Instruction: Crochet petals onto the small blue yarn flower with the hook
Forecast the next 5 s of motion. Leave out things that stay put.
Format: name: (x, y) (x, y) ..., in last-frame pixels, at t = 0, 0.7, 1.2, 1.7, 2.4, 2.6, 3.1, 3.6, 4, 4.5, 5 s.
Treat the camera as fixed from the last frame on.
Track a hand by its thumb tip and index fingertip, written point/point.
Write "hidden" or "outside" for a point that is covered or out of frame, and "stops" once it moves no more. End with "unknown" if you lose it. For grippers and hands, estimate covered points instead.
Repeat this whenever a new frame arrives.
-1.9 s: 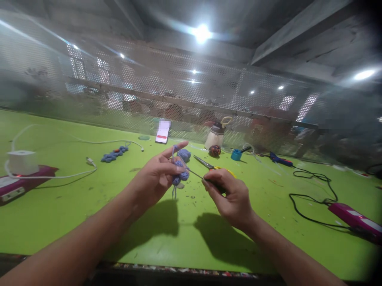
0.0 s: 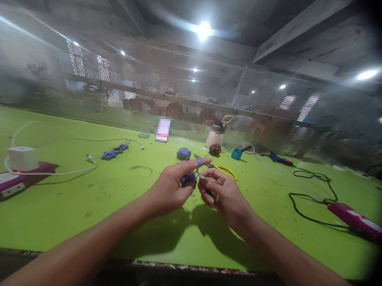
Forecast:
small blue crocheted flower: (189, 180) (180, 170) (190, 184) (192, 181) (191, 182) (188, 184) (192, 177) (193, 183) (194, 182) (194, 191) (197, 181)
crochet hook with green handle: (202, 181) (205, 176) (204, 178) (206, 181) (203, 182) (201, 182) (206, 179) (205, 177) (212, 179) (213, 185) (207, 183)
left hand: (194, 184)/(211, 160) (185, 167)/(193, 147) (197, 186)/(206, 156) (202, 181)/(205, 155) (198, 186)/(207, 157) (196, 185)/(203, 155) (200, 176)/(204, 163) (202, 182)/(203, 159) (198, 179)/(205, 171) (199, 191)/(208, 178) (198, 182)/(215, 177)
right hand: (200, 176)/(203, 179) (205, 182)/(206, 180) (203, 177)/(205, 179) (203, 176)/(206, 177) (199, 178)/(200, 178) (199, 181)/(197, 180) (203, 176)/(199, 166) (203, 179)/(196, 170) (213, 185)/(203, 177) (216, 190)/(203, 186) (203, 176)/(198, 169)

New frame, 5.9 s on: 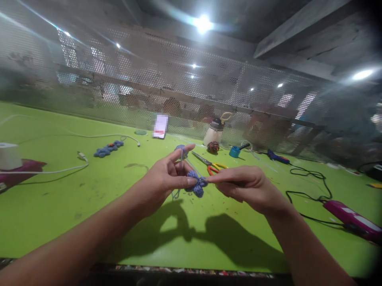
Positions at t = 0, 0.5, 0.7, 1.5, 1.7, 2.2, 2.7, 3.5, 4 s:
small blue crocheted flower: (196, 184) (198, 189) (199, 190) (194, 192) (194, 192) (197, 190) (198, 188) (198, 187) (193, 179)
crochet hook with green handle: (214, 182) (217, 183) (218, 186) (208, 193) (208, 192) (210, 188) (210, 187) (209, 185) (206, 181)
left hand: (202, 182)/(193, 147) (206, 189)/(197, 148) (204, 190)/(197, 149) (200, 185)/(197, 158) (202, 184)/(197, 159) (203, 185)/(198, 155) (203, 184)/(198, 154) (203, 182)/(197, 153) (199, 178)/(196, 151)
right hand: (217, 186)/(207, 181) (223, 187)/(208, 184) (223, 189)/(207, 186) (223, 193)/(205, 196) (222, 192)/(205, 195) (224, 188)/(205, 189) (223, 188)/(204, 186) (221, 186)/(202, 186) (211, 186)/(194, 181)

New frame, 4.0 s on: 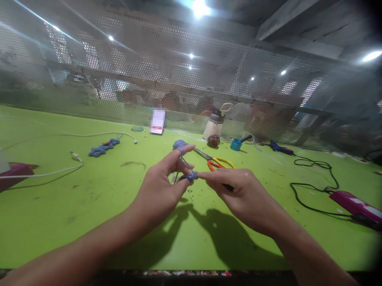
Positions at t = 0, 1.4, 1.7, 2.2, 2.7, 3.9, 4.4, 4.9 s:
crochet hook with green handle: (205, 178) (207, 171) (204, 172) (202, 179) (201, 177) (204, 170) (203, 171) (199, 175)
left hand: (197, 176)/(194, 147) (194, 170)/(196, 153) (197, 173)/(199, 153) (200, 177)/(192, 139) (200, 175)/(188, 137) (195, 171)/(198, 155) (196, 175)/(200, 152) (194, 165)/(198, 159)
right hand: (211, 183)/(193, 179) (208, 181)/(197, 170) (204, 179)/(194, 169) (200, 181)/(190, 172) (200, 180)/(191, 170) (203, 174)/(198, 165) (202, 177)/(196, 168) (199, 181)/(192, 171)

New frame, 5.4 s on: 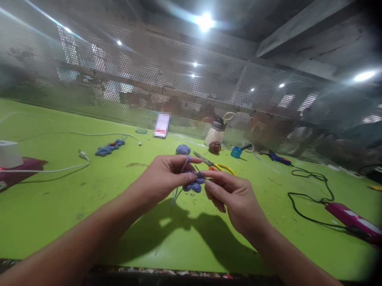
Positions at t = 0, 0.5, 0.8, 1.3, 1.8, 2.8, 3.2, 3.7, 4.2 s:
small blue crocheted flower: (193, 183) (192, 181) (192, 182) (191, 186) (193, 181) (195, 184) (194, 186) (193, 189) (190, 190)
crochet hook with green handle: (205, 179) (205, 178) (205, 177) (205, 179) (208, 183) (208, 176) (207, 178) (208, 183) (210, 188)
left hand: (203, 178)/(204, 163) (204, 181)/(204, 164) (203, 178)/(203, 163) (201, 183)/(205, 166) (200, 180)/(210, 183) (204, 177)/(198, 150) (204, 182)/(196, 152) (200, 184)/(201, 161) (199, 184)/(201, 163)
right hand: (205, 182)/(199, 172) (206, 182)/(198, 174) (205, 181)/(200, 173) (204, 184)/(197, 176) (204, 182)/(199, 174) (210, 182)/(203, 169) (208, 183)/(201, 172) (214, 188)/(202, 180) (217, 191)/(199, 186)

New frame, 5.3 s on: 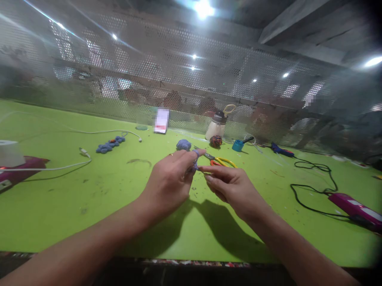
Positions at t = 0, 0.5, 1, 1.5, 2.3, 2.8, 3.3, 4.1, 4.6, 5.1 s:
small blue crocheted flower: (193, 168) (195, 174) (186, 173) (194, 174) (193, 176) (192, 176) (190, 174) (188, 170) (187, 168) (192, 170)
left hand: (195, 169)/(208, 156) (201, 169)/(195, 146) (195, 168)/(200, 156) (197, 173)/(185, 168) (199, 175)/(195, 143) (201, 173)/(195, 144) (202, 172)/(190, 142) (196, 166)/(183, 139) stops
right hand: (203, 178)/(194, 170) (204, 175)/(197, 168) (209, 182)/(193, 174) (210, 176)/(200, 165) (206, 177)/(195, 165) (204, 177)/(194, 165) (208, 177)/(195, 169) (211, 178)/(195, 166) (210, 177)/(195, 163) (204, 173)/(196, 158)

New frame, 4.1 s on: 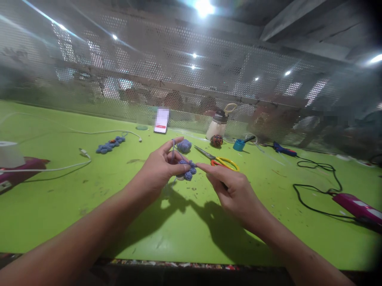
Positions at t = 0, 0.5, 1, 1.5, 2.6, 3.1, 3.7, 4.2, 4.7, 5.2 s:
small blue crocheted flower: (187, 170) (187, 169) (192, 170) (195, 175) (197, 179) (206, 170) (200, 173) (196, 179) (192, 178) (189, 178)
crochet hook with green handle: (208, 172) (208, 171) (206, 172) (208, 168) (208, 170) (218, 162) (211, 163) (205, 168) (206, 170) (207, 175)
left hand: (195, 167)/(183, 139) (195, 164)/(183, 141) (199, 167)/(183, 138) (203, 176)/(183, 139) unknown
right hand: (211, 179)/(195, 166) (211, 177)/(195, 163) (204, 173)/(196, 159) (208, 174)/(199, 161) (214, 179)/(206, 168) (219, 169)/(212, 157) (214, 170)/(205, 159) (205, 173)/(196, 162) (206, 174)/(196, 164) (211, 180)/(197, 174)

